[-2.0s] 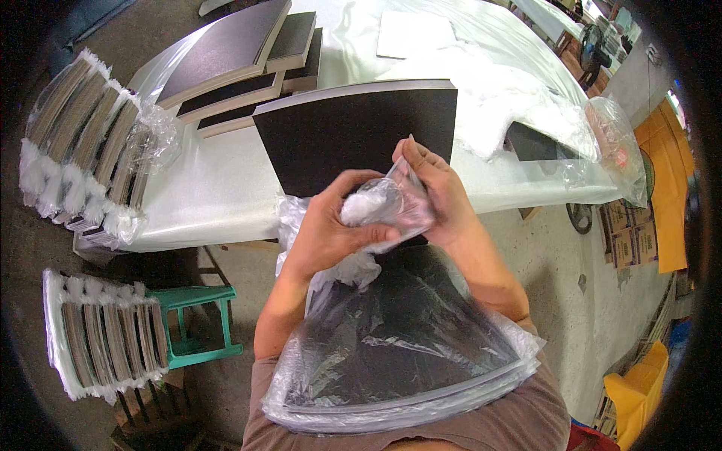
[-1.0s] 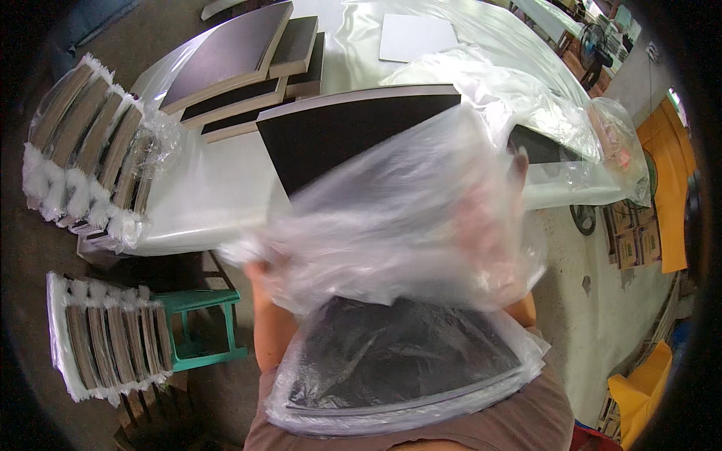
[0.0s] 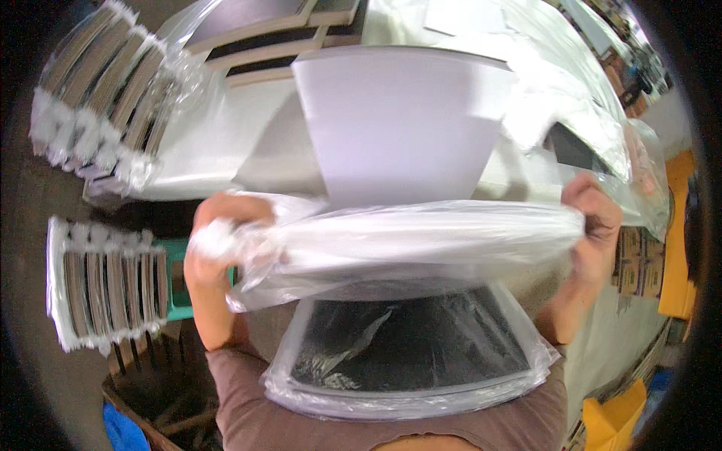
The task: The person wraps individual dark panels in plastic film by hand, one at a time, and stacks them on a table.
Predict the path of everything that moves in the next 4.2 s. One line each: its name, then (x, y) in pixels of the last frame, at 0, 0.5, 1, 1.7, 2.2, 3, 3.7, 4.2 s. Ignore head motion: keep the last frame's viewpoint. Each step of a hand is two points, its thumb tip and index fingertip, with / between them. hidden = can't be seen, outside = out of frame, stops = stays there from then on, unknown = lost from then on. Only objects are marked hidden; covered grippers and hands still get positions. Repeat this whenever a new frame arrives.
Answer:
black and white panel: (400, 248) (410, 309) stops
bunch of clear plastic bags: (231, 242) (315, 234) (274, 239) (364, 171) (375, 157) (371, 158) (385, 173) (372, 168)
clear plastic bag: (400, 242) (413, 315) stops
clear plastic bag: hidden hidden hidden hidden hidden (429, 170) (427, 192) (421, 186)
left hand: (275, 239)/(277, 217) (326, 245)/(325, 229) (255, 216)/(250, 210) (344, 142)/(366, 99) (398, 142)/(398, 147) (420, 154)/(412, 147) (423, 168)/(420, 152) (407, 152)/(402, 153)
right hand: (558, 231)/(563, 210) (489, 257)/(477, 236) (475, 232)/(475, 227) (391, 174)/(399, 139) (395, 178)/(396, 166) (477, 117)/(494, 87) (440, 138)/(439, 140) (443, 137)/(449, 127)

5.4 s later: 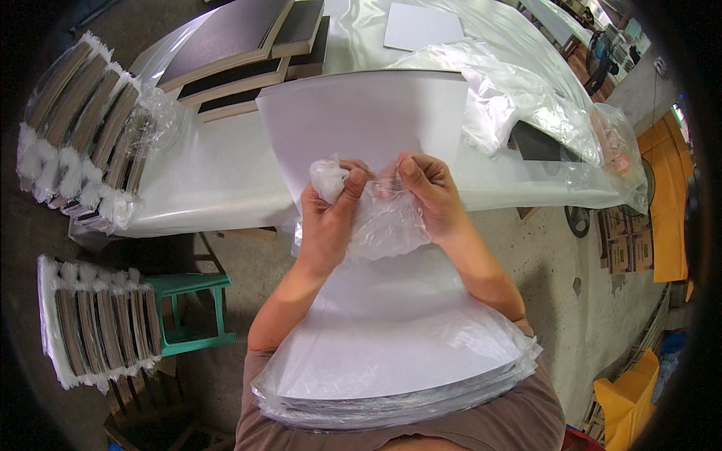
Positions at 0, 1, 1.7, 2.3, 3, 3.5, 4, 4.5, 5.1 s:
black and white panel: (365, 147) (365, 147) (365, 147) (380, 180) (381, 264) (393, 321) stops
bunch of clear plastic bags: (328, 189) (195, 216) (259, 231) (276, 226) (290, 238) (285, 247) (311, 198) (394, 174) (384, 189)
clear plastic bag: (386, 216) (308, 280) (413, 238) (438, 141) (381, 268) (394, 330) stops
left hand: (361, 173)/(366, 179) (309, 304)/(336, 242) (298, 227)/(304, 195) (261, 197)/(258, 171) (307, 248)/(310, 236) (282, 239)/(284, 240) (221, 198)/(308, 115) (386, 189)/(365, 168) (383, 193)/(381, 191)
right hand: (406, 157)/(402, 187) (446, 202)/(421, 196) (496, 148)/(479, 147) (472, 139)/(481, 105) (471, 235)/(463, 222) (451, 240)/(454, 237) (336, 221)/(332, 153) (376, 144)/(399, 129) (397, 151)/(397, 142)

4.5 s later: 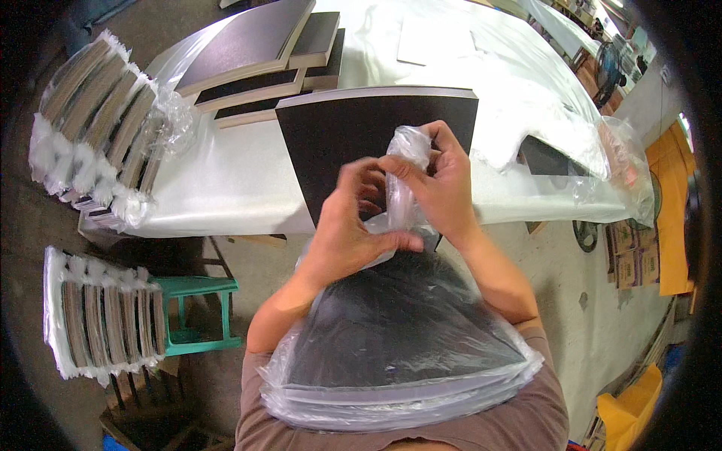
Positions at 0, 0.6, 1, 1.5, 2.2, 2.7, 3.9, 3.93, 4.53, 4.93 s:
bunch of clear plastic bags: (404, 186) (394, 200) (370, 199) (375, 220) (375, 213) (342, 228) (307, 224) stops
clear plastic bag: hidden hidden hidden hidden hidden (405, 208) (404, 213) (405, 213) (397, 220) (392, 207)
left hand: (396, 201)/(376, 180) (394, 205)/(391, 203) (375, 183)/(377, 180) (395, 202)/(396, 191) (370, 183)/(359, 203) (342, 179)/(331, 205) (401, 192)/(398, 192) (401, 194)/(399, 195) (391, 194)/(388, 192) (386, 191)/(385, 192)
right hand: (388, 157)/(410, 143) (408, 164)/(408, 156) (379, 196)/(399, 154) (396, 175)/(401, 172) (401, 162)/(405, 154) (433, 158)/(440, 145) (418, 173)/(415, 175) (420, 172)/(417, 177) (409, 178)/(413, 159) (399, 187)/(399, 167)

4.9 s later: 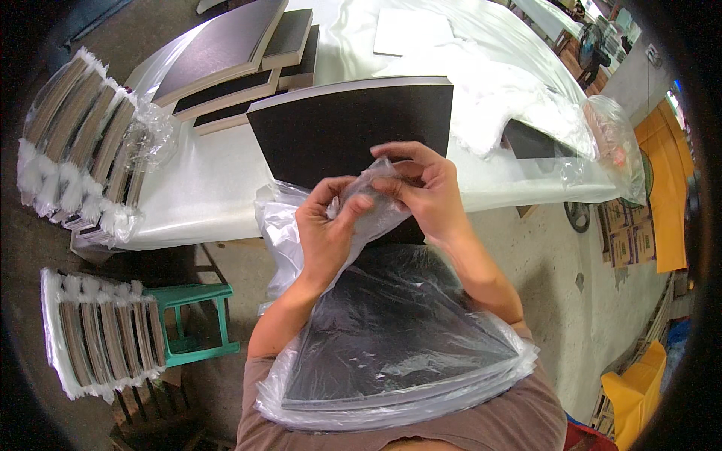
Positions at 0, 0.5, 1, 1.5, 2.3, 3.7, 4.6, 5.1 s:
black and white panel: (355, 150) (355, 150) (355, 150) (355, 150) (355, 150) (365, 245) (386, 326) (386, 326)
bunch of clear plastic bags: (284, 228) (285, 217) (290, 206) (288, 223) (321, 236) (250, 264) (249, 274) (321, 189)
clear plastic bag: (372, 203) (362, 201) (353, 211) (385, 202) (441, 263) (362, 231) (389, 333) (389, 333)
left hand: (365, 186)/(365, 188) (359, 184)/(355, 172) (326, 164)/(319, 187) (368, 196)/(368, 194) (212, 223)/(233, 190) (279, 231)/(288, 217) (205, 245)/(202, 240) (316, 187)/(300, 128)
right hand: (378, 182)/(378, 161) (382, 179)/(387, 165) (394, 176)/(391, 158) (421, 155)/(400, 164) (492, 283)/(431, 236) (497, 206)/(481, 175) (481, 227)/(478, 216) (340, 203)/(348, 155)

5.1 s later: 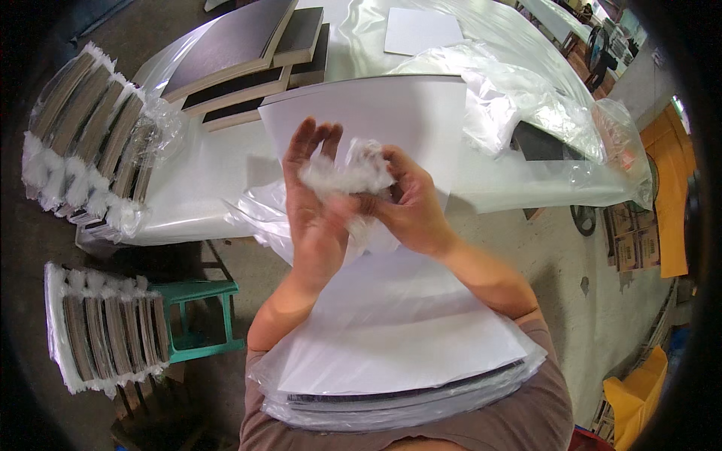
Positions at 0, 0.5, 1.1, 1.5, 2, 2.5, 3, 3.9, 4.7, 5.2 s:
black and white panel: (365, 149) (365, 149) (365, 149) (365, 149) (365, 149) (365, 149) (365, 149) (365, 167) (383, 284) (398, 323)
bunch of clear plastic bags: (333, 189) (345, 190) (321, 166) (351, 159) (351, 158) (338, 177) (346, 267) (292, 212) (296, 247) (268, 248)
clear plastic bag: hidden hidden (403, 217) (403, 207) (408, 205) (410, 199) (465, 243) (368, 117) (386, 288) (401, 330)
left hand: (330, 187)/(312, 128) (331, 173)/(337, 167) (347, 177)/(331, 157) (382, 162)/(381, 163) (379, 159)/(382, 154) (362, 177)/(364, 164) (260, 206)/(263, 181) (265, 144)/(258, 105) (315, 263)/(318, 254) (259, 243)/(275, 240)
right hand: (351, 203)/(359, 155) (381, 176)/(380, 164) (418, 156)/(433, 150) (410, 151)/(412, 157) (402, 150)/(408, 155) (418, 202)/(402, 182) (470, 315)/(437, 311) (472, 123)/(461, 77) (478, 254)/(466, 232) (463, 226)/(462, 224)

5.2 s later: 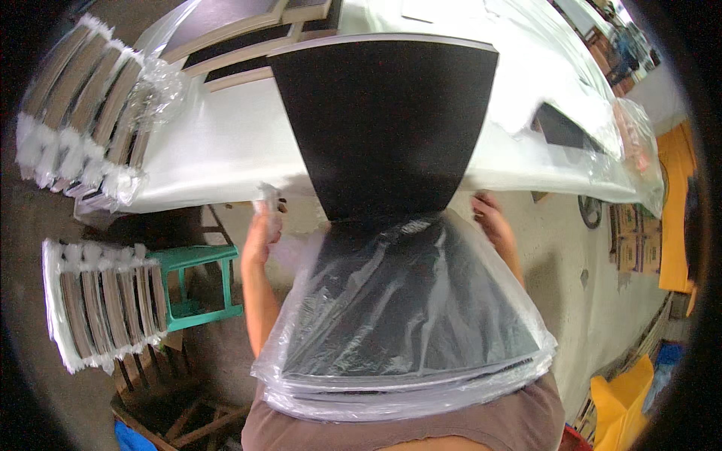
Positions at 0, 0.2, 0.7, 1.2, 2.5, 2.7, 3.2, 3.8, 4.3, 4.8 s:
bunch of clear plastic bags: (271, 212) (268, 186) (374, 167) (288, 188) (358, 183) (333, 192) (357, 179) (283, 163) (325, 216) (291, 263)
clear plastic bag: hidden hidden hidden (394, 168) (421, 171) (411, 173) (425, 170) (440, 223) (404, 199) (409, 238)
left hand: (261, 206)/(278, 203) (181, 207)/(255, 129) (359, 119)/(366, 113) (218, 150)/(229, 156) (423, 182)/(415, 115) (425, 151)/(421, 124) (408, 156)/(400, 149) (206, 129)/(264, 52) (264, 142)/(299, 118) (362, 280)/(383, 245)
right hand: (476, 202)/(475, 200) (469, 224)/(457, 188) (420, 126)/(427, 139) (481, 111)/(480, 98) (450, 119)/(452, 113) (444, 119)/(453, 113) (458, 129)/(429, 135) (488, 228)/(458, 183) (505, 258)/(456, 199) (500, 294)/(445, 238)

